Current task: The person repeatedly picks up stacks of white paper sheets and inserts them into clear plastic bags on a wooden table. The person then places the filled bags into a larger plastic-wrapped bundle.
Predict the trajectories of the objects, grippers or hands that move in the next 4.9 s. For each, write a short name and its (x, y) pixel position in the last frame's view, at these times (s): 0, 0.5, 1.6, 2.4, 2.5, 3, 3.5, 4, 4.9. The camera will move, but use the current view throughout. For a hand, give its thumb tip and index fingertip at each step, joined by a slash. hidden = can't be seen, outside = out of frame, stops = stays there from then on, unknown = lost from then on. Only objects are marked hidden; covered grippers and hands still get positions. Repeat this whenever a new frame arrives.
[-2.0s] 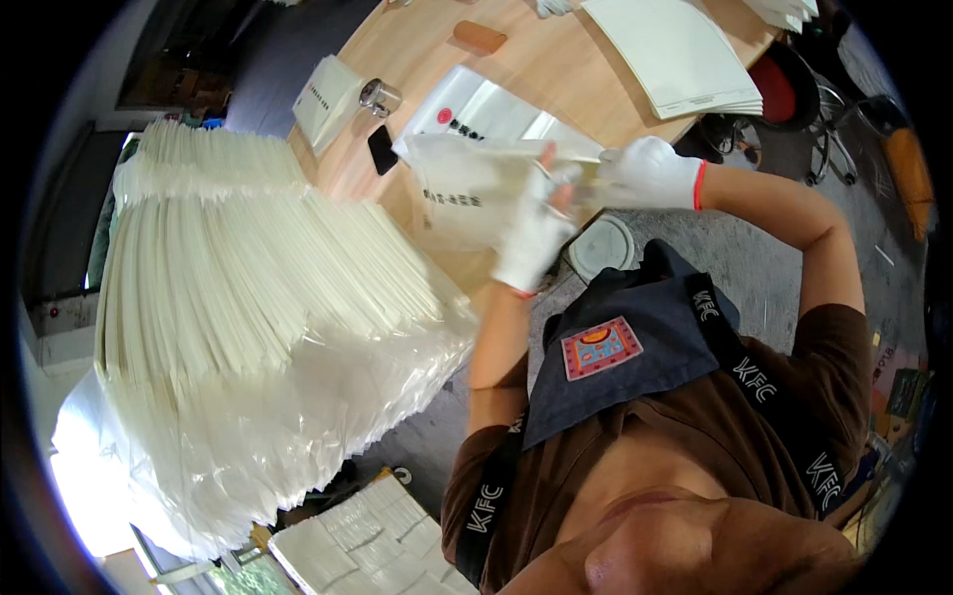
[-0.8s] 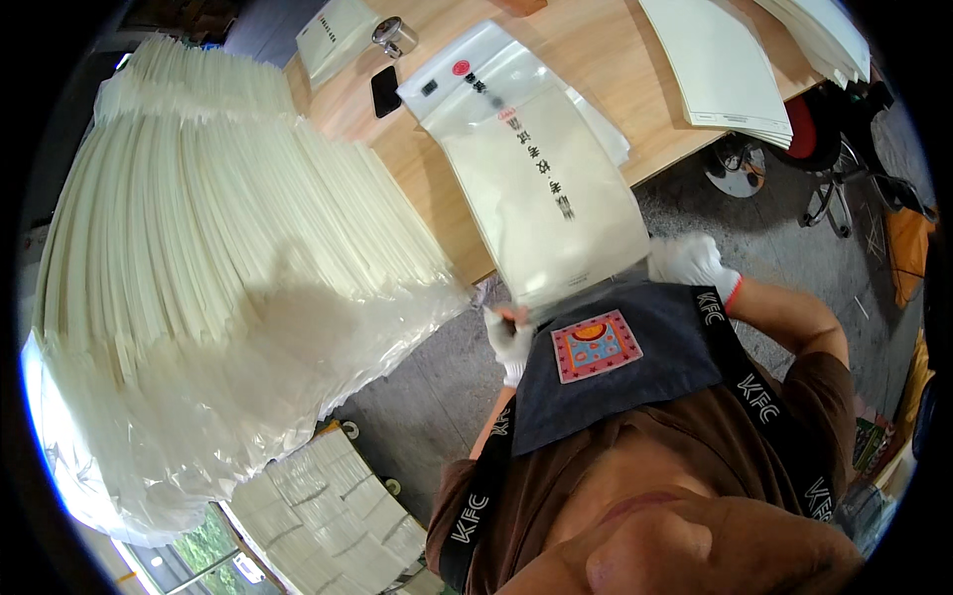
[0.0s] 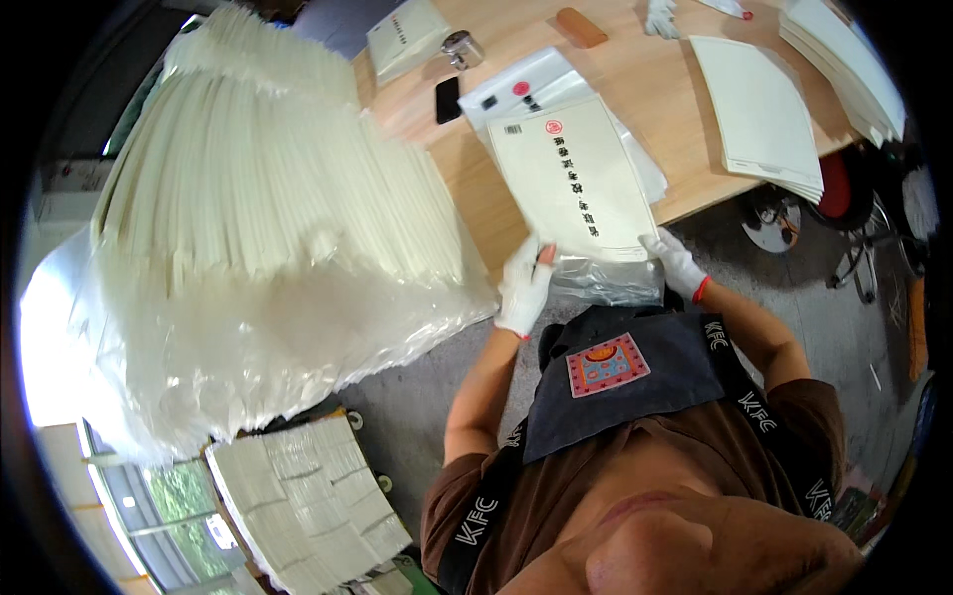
clear printed plastic bag: (575, 186) (187, 232) hidden hidden hidden hidden hidden hidden hidden
stack of white paper sheets: (573, 178) (189, 203) hidden hidden hidden hidden hidden hidden hidden
clear printed plastic bag: (536, 89) (536, 89) (585, 150) (613, 153) (626, 167) (611, 145) (625, 152) (591, 169) (552, 175)
stack of white paper sheets: (759, 115) (759, 115) (759, 115) (759, 115) (759, 115) (759, 115) (721, 184) (716, 188) (609, 186)
right hand: (648, 238)/(637, 236) outside/(276, 15) (653, 239)/(649, 257) (600, 161)/(590, 137) (596, 169)/(586, 150) (742, 172)/(737, 158) (759, 200)/(748, 194) (721, 218)/(732, 217) (612, 216)/(613, 191)

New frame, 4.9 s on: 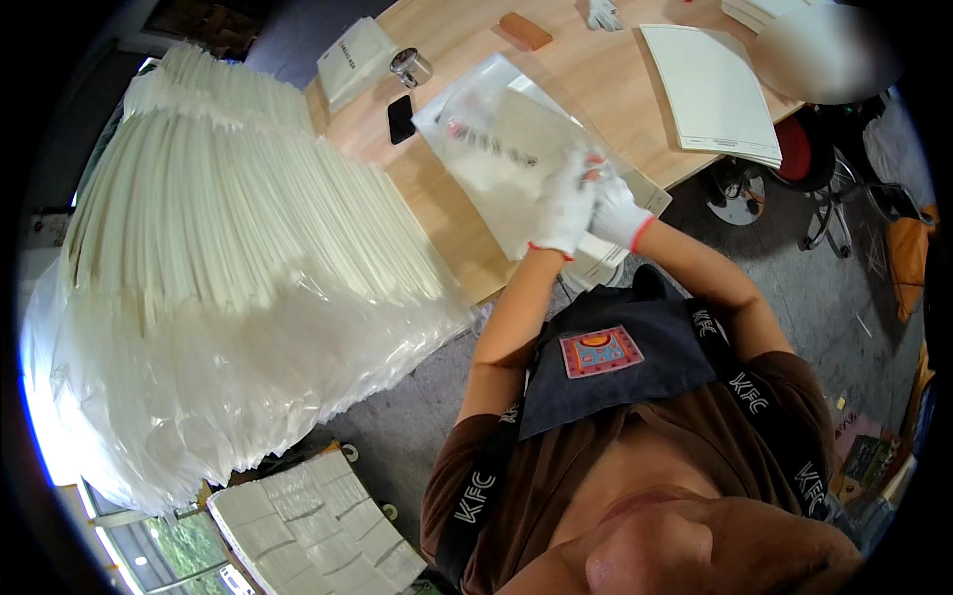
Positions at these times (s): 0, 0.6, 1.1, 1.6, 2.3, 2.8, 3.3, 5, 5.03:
clear printed plastic bag: (506, 164) (546, 213) (553, 200) (492, 162) (108, 281) hidden hidden hidden hidden
stack of white paper sheets: (566, 178) (546, 220) (545, 185) (475, 148) (98, 268) hidden hidden hidden hidden
clear printed plastic bag: (484, 97) (484, 97) (484, 97) (484, 97) (484, 97) (484, 97) (548, 141) (618, 140) (620, 138)
stack of white paper sheets: (710, 92) (710, 92) (710, 92) (710, 92) (710, 92) (710, 92) (710, 92) (641, 172) (639, 171)
left hand: (591, 176)/(596, 162) (528, 328)/(522, 329) (527, 322)/(521, 324) (491, 219)/(463, 226) (183, 463)/(169, 459) (550, 227)/(544, 226) (541, 158)/(539, 168) (616, 181)/(612, 163) (623, 189)/(614, 164)
right hand: (573, 211)/(571, 186) (651, 272)/(657, 266) (673, 262)/(680, 264) (563, 177)/(537, 185) (99, 182)/(124, 197) (608, 209)/(609, 227) (556, 172)/(549, 183) (695, 174)/(682, 173) (684, 174)/(673, 171)

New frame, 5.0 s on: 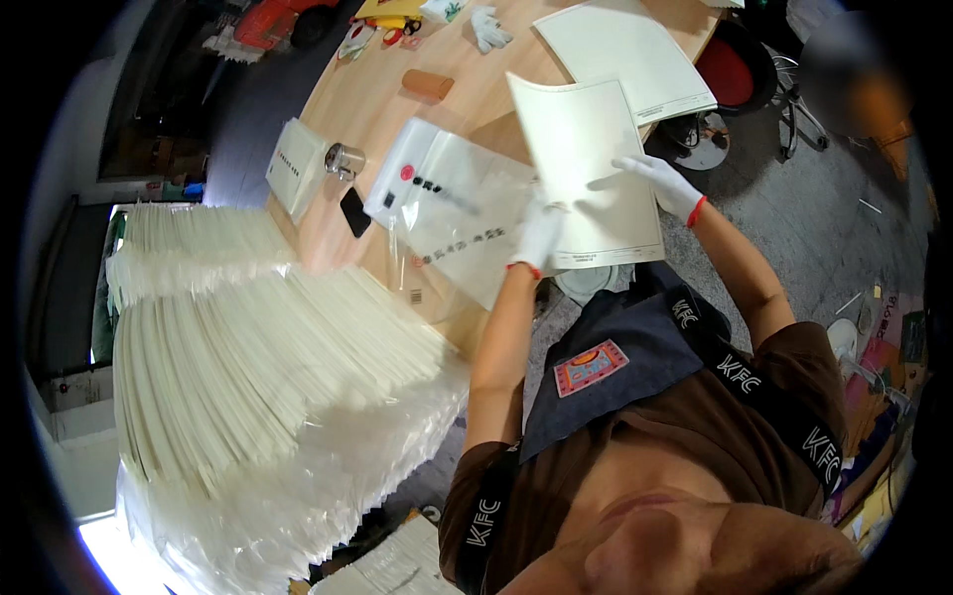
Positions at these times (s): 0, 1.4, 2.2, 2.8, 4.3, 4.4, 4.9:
clear printed plastic bag: (469, 245) (377, 297) (426, 279) (469, 271) (103, 425) (100, 451) hidden
stack of white paper sheets: (588, 173) (547, 247) (502, 236) (517, 277) (97, 438) (90, 455) hidden
left hand: (572, 205)/(556, 182) (465, 272)/(460, 260) (568, 223)/(576, 207) (511, 328)/(507, 332) unknown
right hand: (625, 164)/(616, 163) (592, 233)/(599, 218) (548, 218)/(539, 197) (616, 238)/(619, 224) (97, 344)/(127, 339) (92, 393)/(112, 385) (466, 205)/(487, 223)

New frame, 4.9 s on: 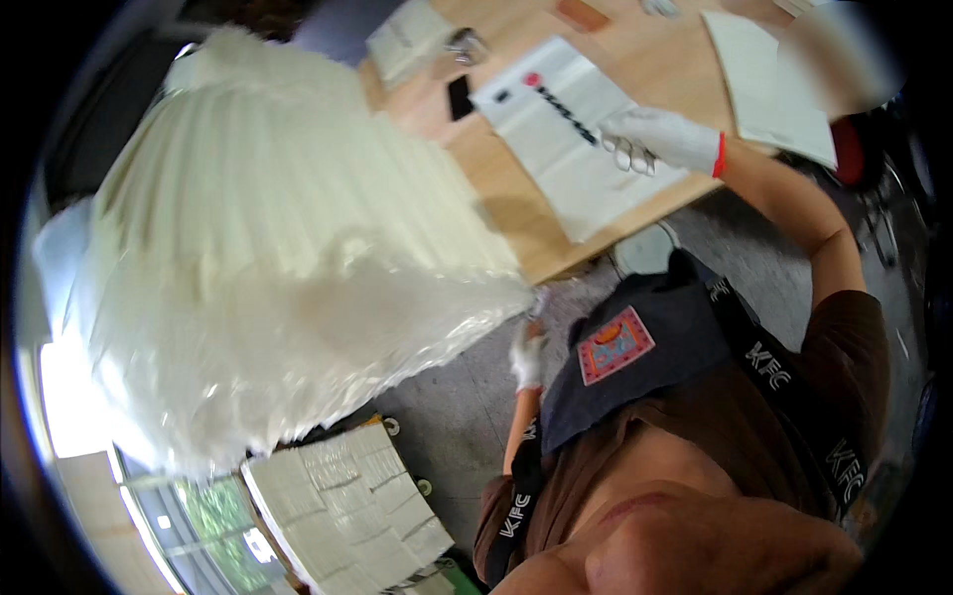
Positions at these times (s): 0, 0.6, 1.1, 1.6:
clear printed plastic bag: (578, 134) (593, 131) (600, 122) (625, 106)
left hand: (529, 324)/(522, 318) (615, 160)/(613, 168) (610, 125)/(608, 113) (624, 168)/(626, 158)
right hand: (612, 123)/(620, 150) (647, 181)/(640, 197) (636, 159)/(642, 153) (700, 167)/(701, 138)

